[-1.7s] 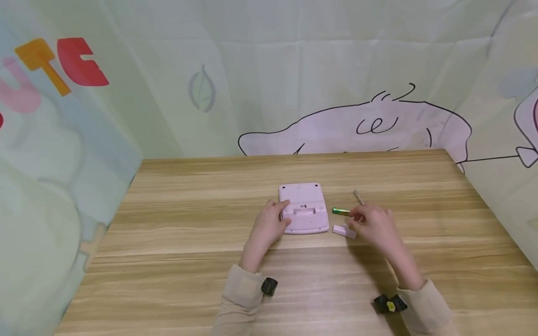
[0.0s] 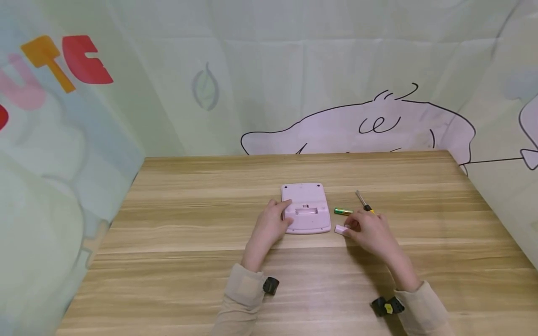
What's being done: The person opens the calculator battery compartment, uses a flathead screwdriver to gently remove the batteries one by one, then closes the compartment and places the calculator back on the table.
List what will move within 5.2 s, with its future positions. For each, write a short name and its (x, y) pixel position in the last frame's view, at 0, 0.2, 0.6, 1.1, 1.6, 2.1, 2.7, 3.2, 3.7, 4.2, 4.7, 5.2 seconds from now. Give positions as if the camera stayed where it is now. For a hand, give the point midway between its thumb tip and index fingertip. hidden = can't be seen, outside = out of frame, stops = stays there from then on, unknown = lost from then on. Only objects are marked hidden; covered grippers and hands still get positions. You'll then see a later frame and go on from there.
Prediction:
pink battery cover: (344, 231) (343, 230) (344, 230) (344, 230) (344, 230) (345, 228) (339, 222) (332, 219) (327, 217) (321, 217) (316, 215) (311, 213)
right hand: (334, 228) (334, 228) (335, 228) (335, 226) (338, 223) (339, 221) (332, 215) (326, 212) (319, 210) (314, 209) (309, 208) (304, 208)

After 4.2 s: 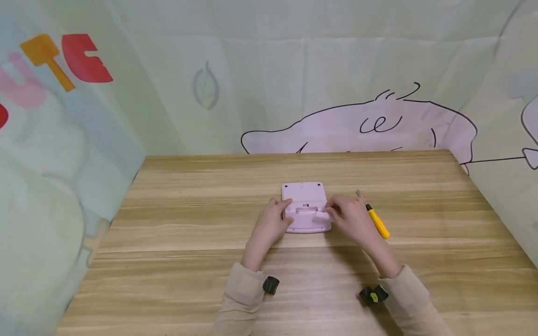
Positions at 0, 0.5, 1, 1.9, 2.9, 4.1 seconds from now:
pink battery cover: (321, 217) (316, 215) (311, 213) (307, 210) stops
right hand: (315, 209) (309, 208) (304, 207) (298, 204) stops

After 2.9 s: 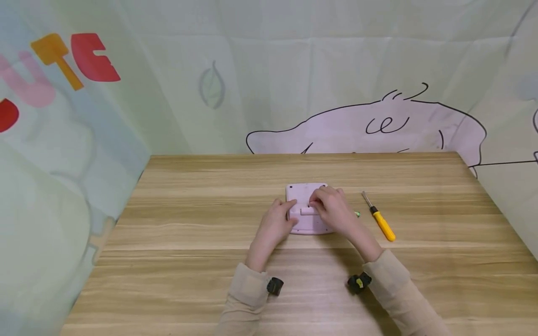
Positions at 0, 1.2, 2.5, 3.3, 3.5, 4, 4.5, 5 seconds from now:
right hand: (299, 203) (299, 205) (300, 207) (301, 208) (301, 208) (302, 209) (311, 207) (320, 207)

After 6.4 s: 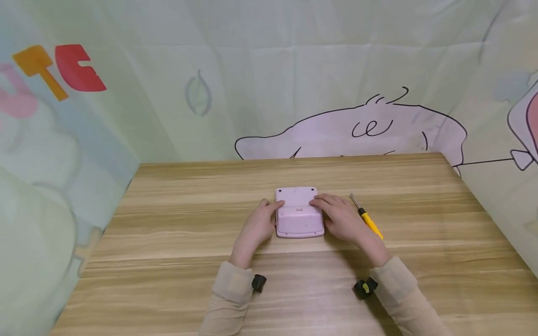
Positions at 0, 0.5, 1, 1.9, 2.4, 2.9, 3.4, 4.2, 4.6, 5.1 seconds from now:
left hand: (269, 209) (270, 210) (270, 211) (270, 211) (268, 210) (267, 208) (264, 205) stops

